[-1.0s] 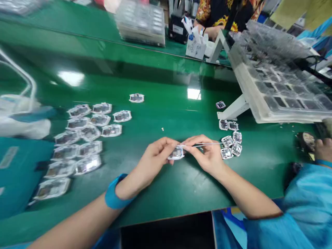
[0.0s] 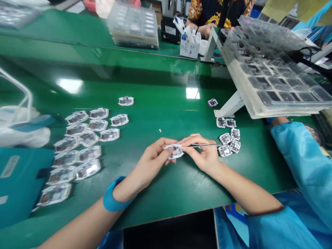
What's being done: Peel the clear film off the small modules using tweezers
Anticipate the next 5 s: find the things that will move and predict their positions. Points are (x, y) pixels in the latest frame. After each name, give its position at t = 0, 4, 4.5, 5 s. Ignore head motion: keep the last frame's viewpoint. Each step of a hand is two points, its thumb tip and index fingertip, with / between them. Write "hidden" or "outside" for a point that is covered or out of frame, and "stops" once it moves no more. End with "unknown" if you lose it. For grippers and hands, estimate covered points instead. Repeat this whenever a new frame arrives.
small white module: (175, 151) hidden hidden (214, 138)

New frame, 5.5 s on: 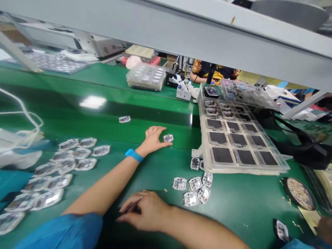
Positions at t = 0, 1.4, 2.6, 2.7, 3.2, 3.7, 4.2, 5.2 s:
metal tweezers: (132, 207) (164, 177) (164, 184) (164, 184) (153, 197) (161, 187) (158, 187) (162, 186)
small white module: (168, 138) (135, 183) (139, 190) (139, 191) (136, 192) (140, 193) (138, 195) (136, 194)
left hand: (171, 143)/(167, 131) (138, 192)/(142, 176) (139, 201)/(146, 182) (139, 201)/(146, 183) (139, 200)/(148, 183) (139, 189)/(146, 186) (139, 190)/(145, 187) (141, 197)/(143, 188)
right hand: (111, 225)/(116, 215) (150, 178)/(153, 177) (149, 183)/(153, 182) (149, 183)/(153, 182) (136, 196)/(137, 197) (143, 189)/(150, 188) stops

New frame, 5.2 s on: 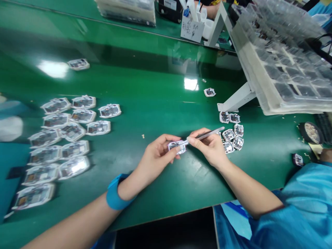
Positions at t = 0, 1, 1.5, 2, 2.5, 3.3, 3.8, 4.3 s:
left hand: (186, 148)/(181, 141) (181, 145)/(180, 141) stops

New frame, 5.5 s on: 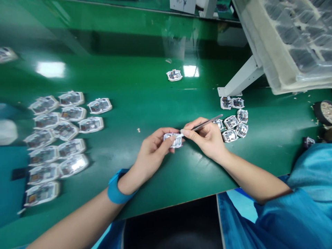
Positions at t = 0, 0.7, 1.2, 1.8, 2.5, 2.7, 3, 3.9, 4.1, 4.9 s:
metal tweezers: (203, 124) (203, 128) (202, 127) (202, 126) (202, 125) (202, 126) (202, 126) (203, 126) (204, 127) (203, 142)
left hand: (181, 135)/(179, 133) (170, 134)/(178, 130) (177, 136)/(181, 134) (179, 140)/(182, 135) (180, 143)/(182, 134) (179, 141)/(181, 132) (179, 141)/(182, 132) (170, 133)/(178, 131) (170, 132)/(176, 132) (175, 133)/(176, 137)
right hand: (182, 132)/(186, 131) (183, 134)/(186, 132) (180, 137)/(185, 135) (181, 133)/(185, 131) (182, 132)/(186, 130) (183, 132)/(187, 131) (184, 132)/(187, 130) (184, 130)/(186, 126) (184, 130)/(187, 127) (181, 145)/(180, 145)

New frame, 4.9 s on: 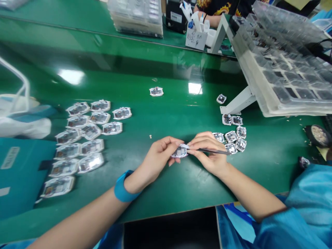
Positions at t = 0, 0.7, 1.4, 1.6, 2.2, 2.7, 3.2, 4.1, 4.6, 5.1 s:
metal tweezers: (207, 150) (206, 142) (203, 141) (204, 141) (205, 140) (205, 139) (206, 139) (205, 143) (204, 153) (187, 152)
small white module: (180, 151) (182, 151) (181, 150) (181, 150) (181, 151) (181, 150) (181, 149) (180, 148) (175, 138) (161, 91)
left hand: (184, 141)/(184, 145) (186, 142)/(185, 146) (186, 141)/(184, 146) (186, 143)/(184, 147) (186, 143)/(185, 146) (186, 142)/(185, 146) (184, 145)/(185, 144) (185, 148)/(185, 143) (183, 144)/(179, 135) (165, 96)/(160, 87)
right hand: (188, 151)/(189, 151) (191, 144)/(192, 144) (190, 144)/(191, 143) (190, 144)/(192, 143) (189, 144)/(191, 144) (190, 143)/(192, 142) (190, 142)/(192, 141) (189, 145)/(189, 144) (188, 153)/(188, 151) (174, 157)/(173, 158)

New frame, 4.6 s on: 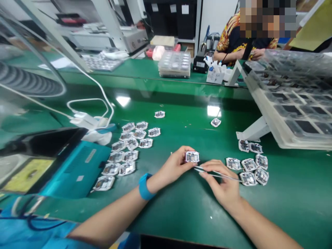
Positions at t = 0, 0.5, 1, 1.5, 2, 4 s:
metal tweezers: (217, 175) (201, 173) (194, 175) (188, 189) (188, 185) hidden
small white module: (192, 157) (184, 116) (180, 114) stops
small white module: (160, 114) (160, 114) (167, 112) (229, 149) stops
small white module: (216, 122) (216, 122) (216, 122) (216, 122) (211, 121) (233, 146)
left hand: (198, 164)/(196, 155) (187, 120)/(184, 113) (181, 117)/(174, 115) (234, 140)/(226, 133) (209, 126)/(203, 120) (225, 140)/(222, 138)
right hand: (202, 173)/(202, 171) (189, 175)/(188, 176) (183, 181)/(185, 179) (178, 196)/(180, 190) (180, 194)/(181, 187) (279, 147)/(286, 150)

